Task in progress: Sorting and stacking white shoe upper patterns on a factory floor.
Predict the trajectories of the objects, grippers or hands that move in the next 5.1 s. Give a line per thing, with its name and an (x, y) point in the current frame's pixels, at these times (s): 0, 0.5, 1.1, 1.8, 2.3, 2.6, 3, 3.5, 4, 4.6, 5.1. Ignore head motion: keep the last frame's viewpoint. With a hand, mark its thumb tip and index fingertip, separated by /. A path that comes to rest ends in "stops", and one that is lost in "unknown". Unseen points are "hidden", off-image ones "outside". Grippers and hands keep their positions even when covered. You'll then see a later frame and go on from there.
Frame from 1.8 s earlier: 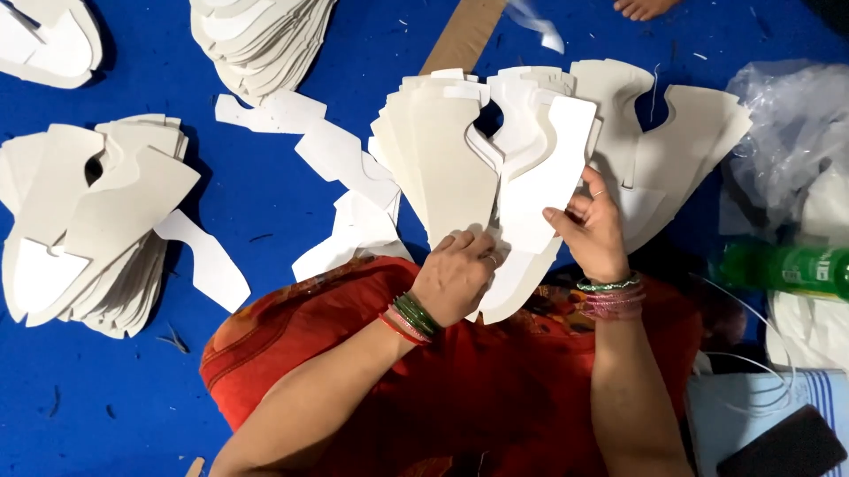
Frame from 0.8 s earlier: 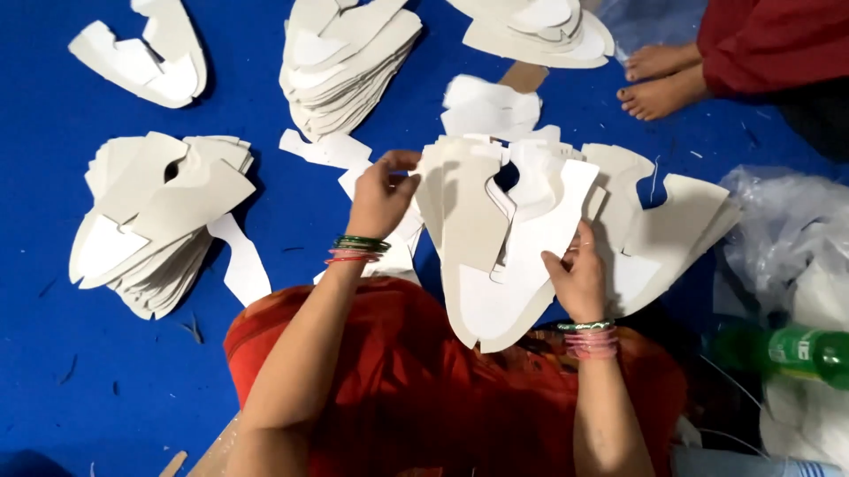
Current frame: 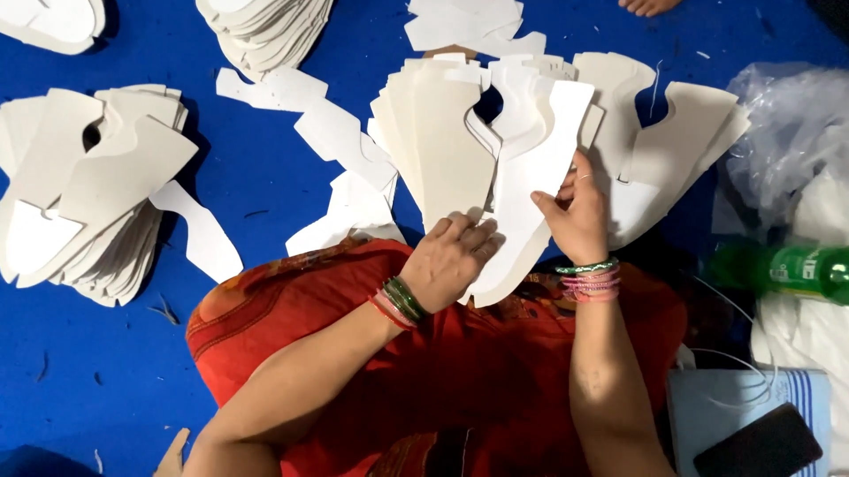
white curved lining piece: (544, 156) (545, 159) (538, 156) (516, 145) (529, 155) stops
white curved lining piece: hidden hidden hidden hidden hidden (385, 201) (337, 116) (453, 179) (459, 162) stops
left hand: (471, 258)/(498, 233) (475, 259)/(501, 235) (492, 265)/(504, 222) (492, 264)/(501, 217) (393, 148)/(401, 127) (364, 215)/(356, 195) (340, 102)/(321, 86) (452, 208)/(442, 193) (464, 192)/(452, 186) stops
right hand: (533, 196)/(570, 148) (538, 194)/(570, 150) (550, 128)/(562, 98) (509, 133)/(543, 101) (547, 182)/(587, 153) (536, 193)/(574, 164) (499, 211)/(537, 166) (486, 233)/(484, 212) (479, 264)/(482, 252) (470, 234)/(481, 231) (508, 232)/(504, 220)

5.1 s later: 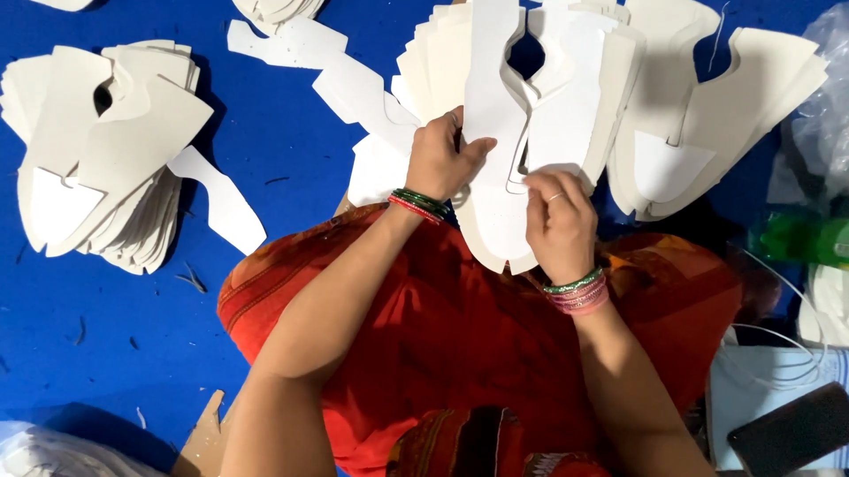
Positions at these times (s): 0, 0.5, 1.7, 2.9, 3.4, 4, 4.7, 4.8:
white curved lining piece: (492, 106) (492, 94) (501, 80) (492, 82) (525, 65) (510, 70) (510, 70) hidden
beige shoe upper with white toe: (685, 130) (685, 130) (685, 130) (685, 130) (685, 130) (698, 65) outside (616, 74)
left hand: (492, 144)/(482, 133) (493, 126)/(482, 115) (504, 100)/(480, 90) (460, 28)/(469, 20) (507, 46)/outside (493, 90)/(448, 45) (543, 88)/outside (535, 80)/(511, 7)
right hand: (540, 187)/(536, 174) (519, 202)/(504, 182) (523, 196)/(507, 175) (511, 187)/(503, 174) (592, 119)/(593, 103) (668, 112)/(718, 95) (797, 24)/outside (655, 105)/(738, 33)

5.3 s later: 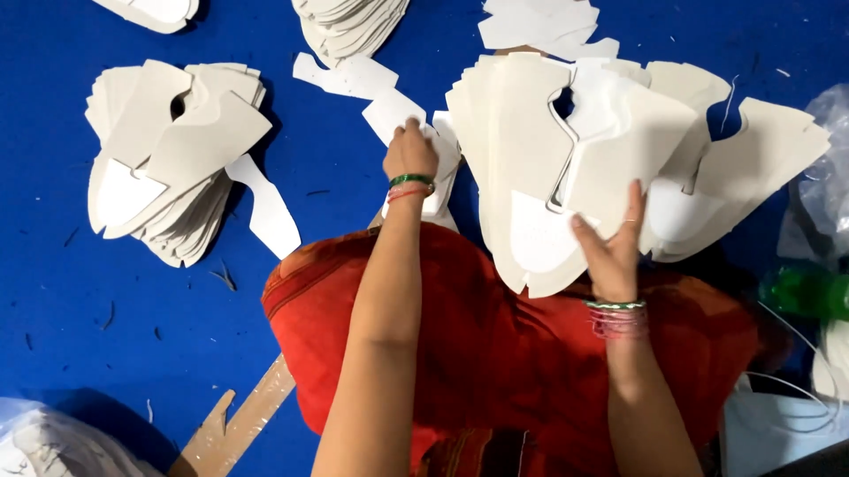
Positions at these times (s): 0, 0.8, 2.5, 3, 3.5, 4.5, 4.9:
white curved lining piece: (394, 119) (384, 95) hidden (498, 130) (503, 144) (494, 154) (491, 149)
left hand: (432, 131)/(419, 116) (369, 89)/(369, 89) (545, 118)/(531, 119) (499, 174)/(490, 145) (497, 175)/(468, 169) (497, 172)/(477, 163) (489, 163)/(480, 145)
right hand: (575, 220)/(638, 176) (567, 209)/(619, 161) (602, 175)/(588, 178) (511, 262)/(524, 232) (505, 271)/(514, 238) (503, 277)/(512, 219) (499, 286)/(508, 223)

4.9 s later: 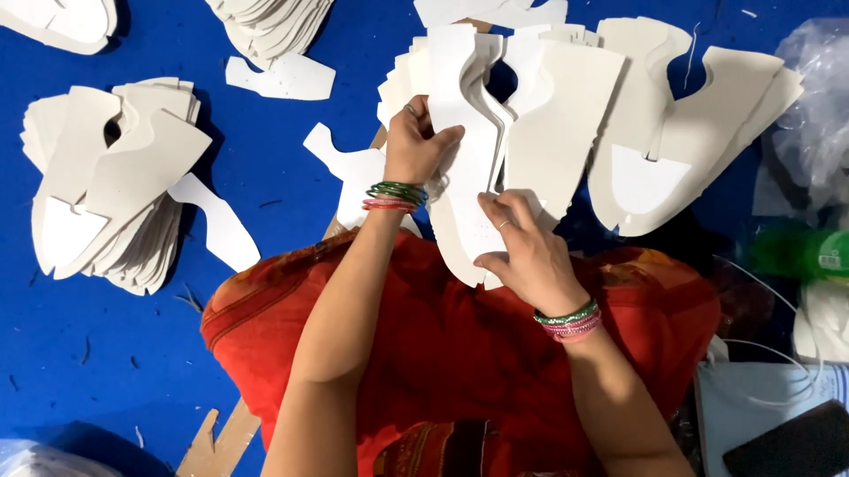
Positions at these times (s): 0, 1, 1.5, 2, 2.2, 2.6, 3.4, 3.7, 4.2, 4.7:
white curved lining piece: (460, 117) (429, 114) (460, 114) (465, 110) (461, 116) (455, 108) (463, 110) (462, 110) (458, 127) (469, 124)
left hand: (462, 131)/(451, 112) (452, 125)/(457, 120) (478, 143)/(463, 141) (481, 153)/(465, 141) (479, 138)/(463, 120) (469, 123)/(456, 110) (448, 51)/(437, 28) (449, 51)/(446, 32) (476, 70)/(441, 27) (342, 167)/(326, 162)
right hand: (478, 263)/(483, 196) (479, 260)/(485, 197) (478, 259)/(487, 202) (476, 259)/(488, 192) (476, 262)/(483, 194) (476, 260)/(484, 192) (478, 260)/(482, 189) (476, 260)/(479, 188) (477, 260)/(478, 193) (495, 218)/(493, 197)

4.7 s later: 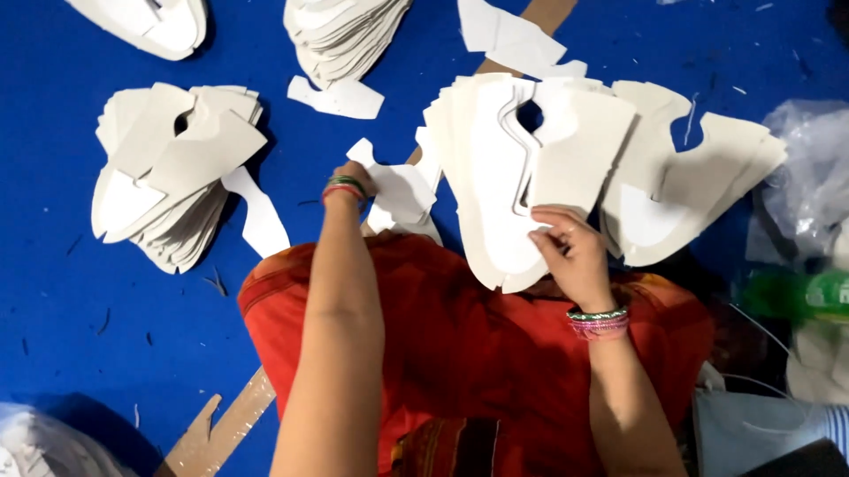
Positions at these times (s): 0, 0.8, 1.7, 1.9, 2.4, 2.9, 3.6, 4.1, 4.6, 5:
white curved lining piece: (394, 183) (409, 60) (640, 168) (620, 152) (602, 152) (603, 139) (622, 116) (629, 138) (650, 187) (650, 187)
beige shoe upper with white toe: (666, 183) (666, 183) (666, 183) (666, 183) (666, 183) (666, 183) (666, 183) (666, 183) (682, 194) (771, 170)
left hand: (378, 189)/(363, 184) (420, 87)/(412, 66) (526, 249)/(543, 228) (526, 256)/(541, 236) (527, 260)/(538, 246) (545, 249)/(563, 220) (544, 249)/(564, 219) (547, 248)/(565, 221) (545, 249)/(566, 230) (555, 241)/(571, 220)
right hand: (531, 237)/(531, 217) (543, 222)/(552, 194) (614, 195)/(645, 171) (594, 199)/(635, 165) (592, 199)/(631, 163) (589, 191)/(627, 152) (624, 144)/(631, 123) (608, 143)/(641, 120) (666, 214)/(727, 219) (791, 188)/(808, 199)

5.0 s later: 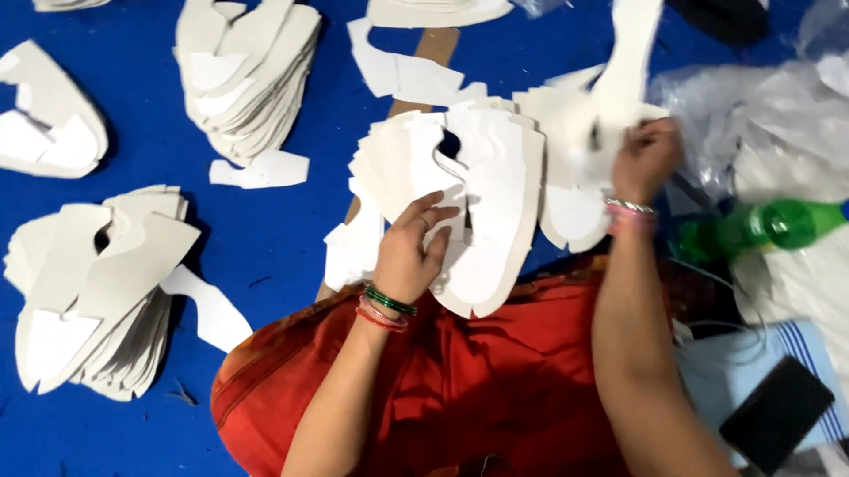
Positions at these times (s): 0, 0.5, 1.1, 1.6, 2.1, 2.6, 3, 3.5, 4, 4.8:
beige shoe upper with white toe: (604, 119) (442, 213) (430, 211) (407, 193) stops
white curved lining piece: (353, 245) (353, 245) (345, 229) (390, 156) (508, 155) (467, 172) (470, 170) (471, 171) (490, 161) (468, 176)
left hand: (447, 235)/(455, 211) (418, 211)/(372, 159) (337, 239)/(321, 228) (367, 188)/(356, 171) (441, 252)/(447, 236) (440, 275)/(449, 260) (441, 275)/(446, 257) (444, 274)/(448, 260) (431, 266)/(439, 245) (432, 267)/(441, 245)
right hand: (629, 127)/(645, 132) (493, 207)/(521, 172) (506, 198)/(522, 175) (466, 208)/(461, 184) (508, 173)/(516, 143) (476, 182)/(478, 157) (476, 186)/(483, 161) (476, 183)/(483, 158) (488, 179)/(496, 154) (474, 189)/(480, 160)

